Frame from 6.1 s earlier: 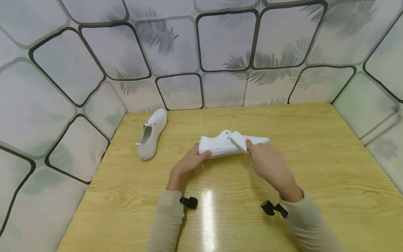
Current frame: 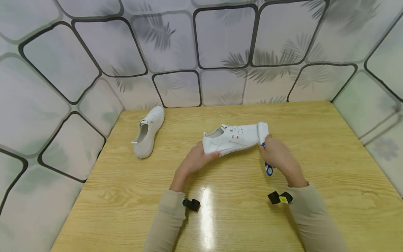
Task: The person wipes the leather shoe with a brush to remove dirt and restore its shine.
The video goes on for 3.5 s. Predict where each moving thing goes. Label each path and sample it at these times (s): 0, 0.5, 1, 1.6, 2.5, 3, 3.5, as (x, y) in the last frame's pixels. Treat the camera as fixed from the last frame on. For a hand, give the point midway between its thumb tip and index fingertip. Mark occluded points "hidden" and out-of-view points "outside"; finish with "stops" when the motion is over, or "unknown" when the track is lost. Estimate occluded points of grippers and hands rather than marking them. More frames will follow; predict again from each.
white leather shoe: (234, 139) (233, 137) (228, 137) (230, 136) (226, 140) (234, 137) (234, 136)
white shoe brush with blue handle: (263, 138) (254, 143) (242, 148) (246, 142) (235, 143) (223, 147) (222, 145)
left hand: (215, 148) (214, 149) (213, 148) (213, 146) (215, 146) (206, 142) (207, 143)
right hand: (262, 143) (256, 145) (247, 149) (246, 145) (235, 149) (227, 153) (228, 151)

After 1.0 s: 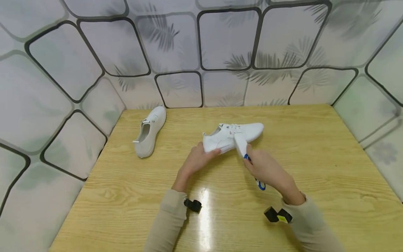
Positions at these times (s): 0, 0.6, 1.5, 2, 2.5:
white shoe brush with blue handle: (243, 149) (248, 143) (236, 144) (224, 148) (224, 146)
left hand: (215, 148) (215, 147) (216, 146) (208, 143) (208, 144)
right hand: (248, 150) (247, 146) (236, 150) (229, 154) (229, 152)

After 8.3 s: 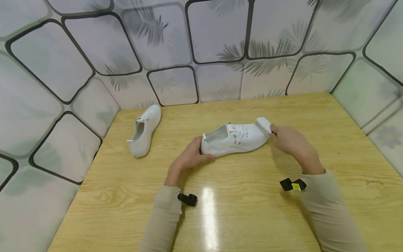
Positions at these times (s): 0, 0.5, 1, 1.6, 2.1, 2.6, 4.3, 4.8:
white leather shoe: (235, 139) (235, 139) (234, 139) (233, 138) (230, 133) (228, 130) (232, 128) (225, 131)
white shoe brush with blue handle: hidden (267, 127) (266, 126) (264, 133) (254, 130) (253, 125) (225, 135) (238, 130)
left hand: (211, 147) (211, 148) (212, 148) (211, 147) (203, 136) (201, 130) stops

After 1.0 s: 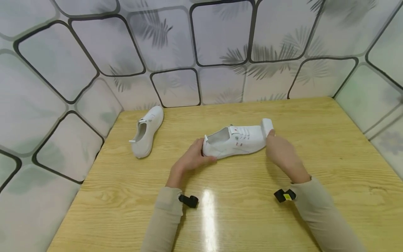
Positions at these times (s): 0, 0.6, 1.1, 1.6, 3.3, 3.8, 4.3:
white leather shoe: (236, 141) (235, 140) (232, 135) (230, 132) (234, 130) (227, 133) (231, 134)
white shoe brush with blue handle: (268, 129) (266, 136) (256, 132) (255, 128) (227, 137) (241, 133) (272, 129)
left hand: (214, 150) (213, 149) (205, 137) (203, 132) stops
right hand: (270, 137) (265, 136) (257, 134) (255, 136) (234, 141) (246, 138) (275, 132)

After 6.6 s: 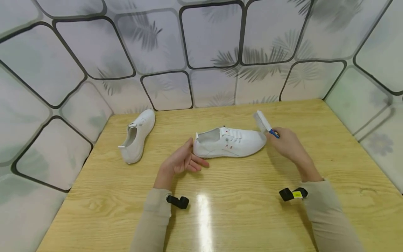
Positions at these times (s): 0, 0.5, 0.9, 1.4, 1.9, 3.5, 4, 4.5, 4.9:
white leather shoe: (230, 143) (230, 143) (231, 139) (228, 140) (221, 143) (229, 140) (229, 139) (231, 140) (226, 143)
white shoe brush with blue handle: (265, 125) (270, 123) (271, 120) (268, 119) (223, 131) (211, 143) (213, 144) (218, 142) (235, 134)
right hand: (268, 132) (270, 134) (269, 131) (266, 128) (230, 136) (219, 149) (222, 150) (226, 148) (239, 142)

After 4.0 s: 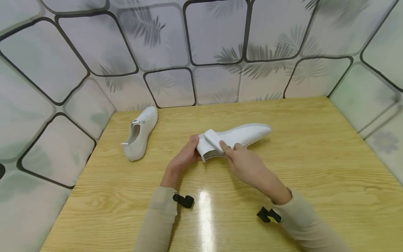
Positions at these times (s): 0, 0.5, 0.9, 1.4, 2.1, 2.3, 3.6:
white leather shoe: (233, 137) (235, 137) (230, 141) (231, 140) (230, 146) (230, 141) (230, 137)
white shoe brush with blue handle: (217, 142) (221, 139) (239, 132) (248, 129) (232, 140) (245, 132) (245, 131)
right hand: (226, 148) (230, 146) (243, 140) (252, 135) (244, 141) (251, 137) (254, 134)

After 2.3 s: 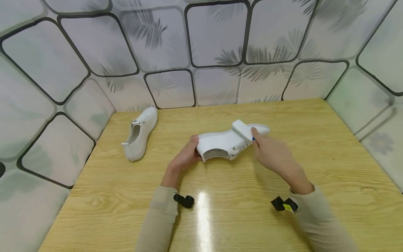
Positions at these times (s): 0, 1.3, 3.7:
white shoe brush with blue handle: (245, 132) (245, 131) (252, 126)
right hand: (250, 137) (254, 134) (266, 125)

